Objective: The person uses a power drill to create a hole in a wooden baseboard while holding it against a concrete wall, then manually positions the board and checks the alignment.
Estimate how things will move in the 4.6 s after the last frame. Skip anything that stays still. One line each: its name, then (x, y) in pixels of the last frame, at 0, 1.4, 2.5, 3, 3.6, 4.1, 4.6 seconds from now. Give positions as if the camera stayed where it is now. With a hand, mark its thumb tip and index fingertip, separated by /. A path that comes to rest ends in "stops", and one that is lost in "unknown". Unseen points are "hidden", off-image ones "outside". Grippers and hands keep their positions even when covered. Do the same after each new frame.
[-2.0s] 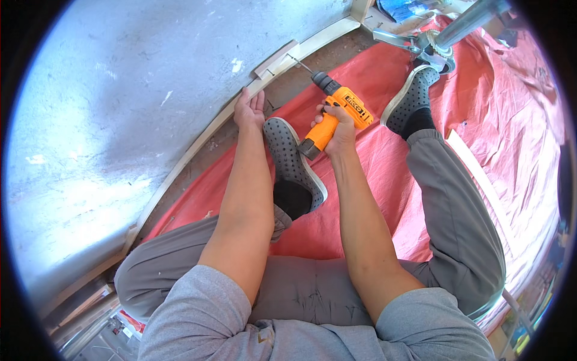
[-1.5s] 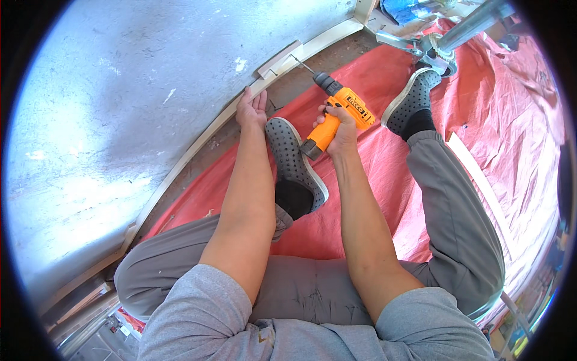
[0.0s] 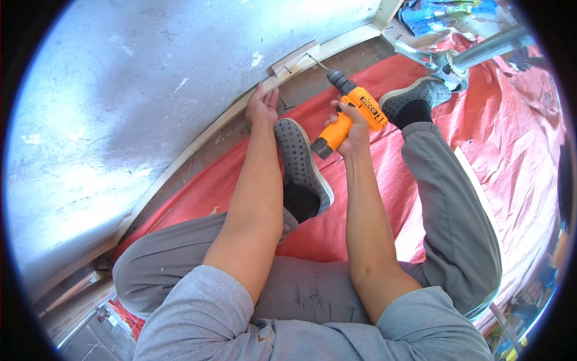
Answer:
orange cordless drill: (354, 106) (350, 107) (347, 102) (332, 121) (330, 129) (329, 127) (330, 124)
right hand: (343, 104)/(342, 99) (338, 97)/(339, 97) (334, 92)/(336, 92) (319, 110)/(319, 110) (320, 120)/(319, 119) (317, 121)/(317, 118) (318, 116)/(318, 116)

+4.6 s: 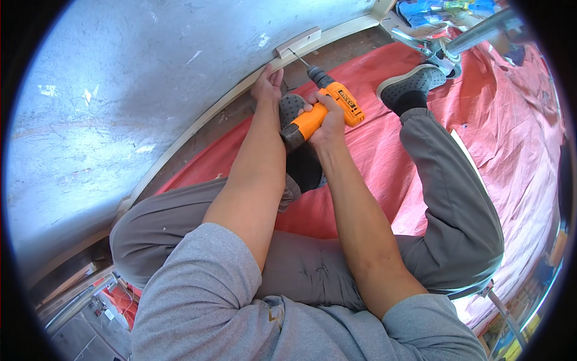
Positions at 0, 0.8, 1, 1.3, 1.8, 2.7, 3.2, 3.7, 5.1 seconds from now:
orange cordless drill: (330, 102) (330, 98) (331, 98) (331, 97) (328, 95) (329, 94) (331, 93) (332, 85) (334, 94)
left hand: (270, 66)/(267, 65) (269, 66)/(269, 66) (270, 66)/(269, 66) (270, 66)/(269, 66) (269, 66)/(268, 67) (272, 65)/(271, 66) (280, 76)/(281, 78) (225, 130)/(223, 130) (202, 124)/(202, 122)
right hand: (319, 94)/(319, 95) (318, 89)/(319, 90) (317, 88)/(319, 89) (317, 87)/(319, 88) (315, 84)/(316, 86) (319, 81)/(319, 83) (321, 81)/(318, 82) (321, 74)/(318, 77) (326, 83)/(322, 83)

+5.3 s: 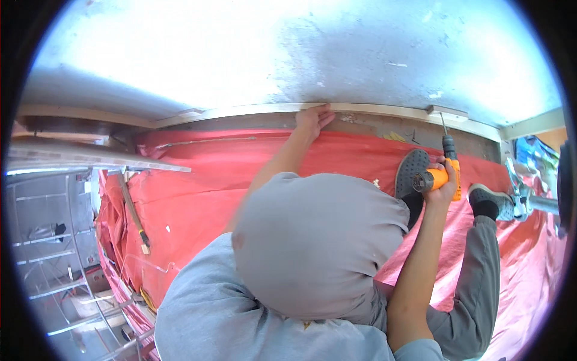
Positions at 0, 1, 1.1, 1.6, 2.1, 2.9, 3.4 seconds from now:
orange cordless drill: (445, 174) (455, 180) (441, 169) (461, 200) (449, 212) stops
left hand: (324, 107)/(325, 104) (348, 120)/(341, 116) (320, 116)/(320, 113) (324, 110)/(325, 107) (321, 104)/(321, 103) stops
right hand: (449, 162)/(445, 158) (456, 169)/(453, 164) (443, 156)/(438, 152) (462, 190)/(461, 185) (450, 203)/(449, 201) (451, 200)/(442, 206) (446, 204)/(438, 224)

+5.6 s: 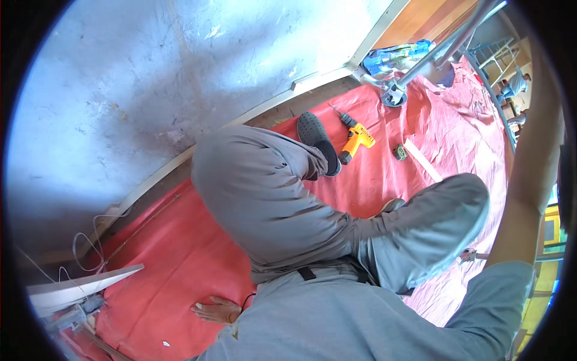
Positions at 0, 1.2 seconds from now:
left hand: (212, 291)/(194, 294) (211, 277)/(193, 289)

